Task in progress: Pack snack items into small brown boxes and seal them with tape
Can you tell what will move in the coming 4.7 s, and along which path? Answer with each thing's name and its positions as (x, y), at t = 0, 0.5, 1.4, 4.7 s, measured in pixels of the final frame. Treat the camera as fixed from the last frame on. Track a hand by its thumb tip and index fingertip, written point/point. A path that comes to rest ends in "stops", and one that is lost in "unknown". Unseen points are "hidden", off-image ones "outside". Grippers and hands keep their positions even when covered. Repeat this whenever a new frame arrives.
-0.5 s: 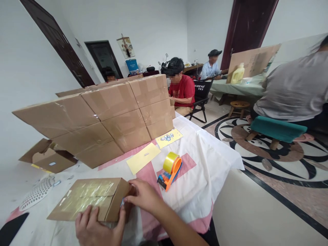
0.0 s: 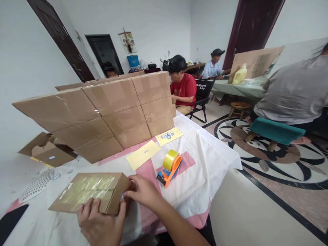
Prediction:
small taped brown box: (94, 193) (92, 196) (91, 195) (182, 118)
small open brown box: (49, 151) (49, 151) (49, 151) (33, 139)
left hand: (124, 198)/(100, 196) (123, 200)/(100, 197) (123, 199)/(105, 197) (43, 139)/(43, 147)
right hand: (123, 197)/(125, 179) (123, 197)/(125, 179) (122, 199)/(125, 180) (184, 148)/(186, 143)

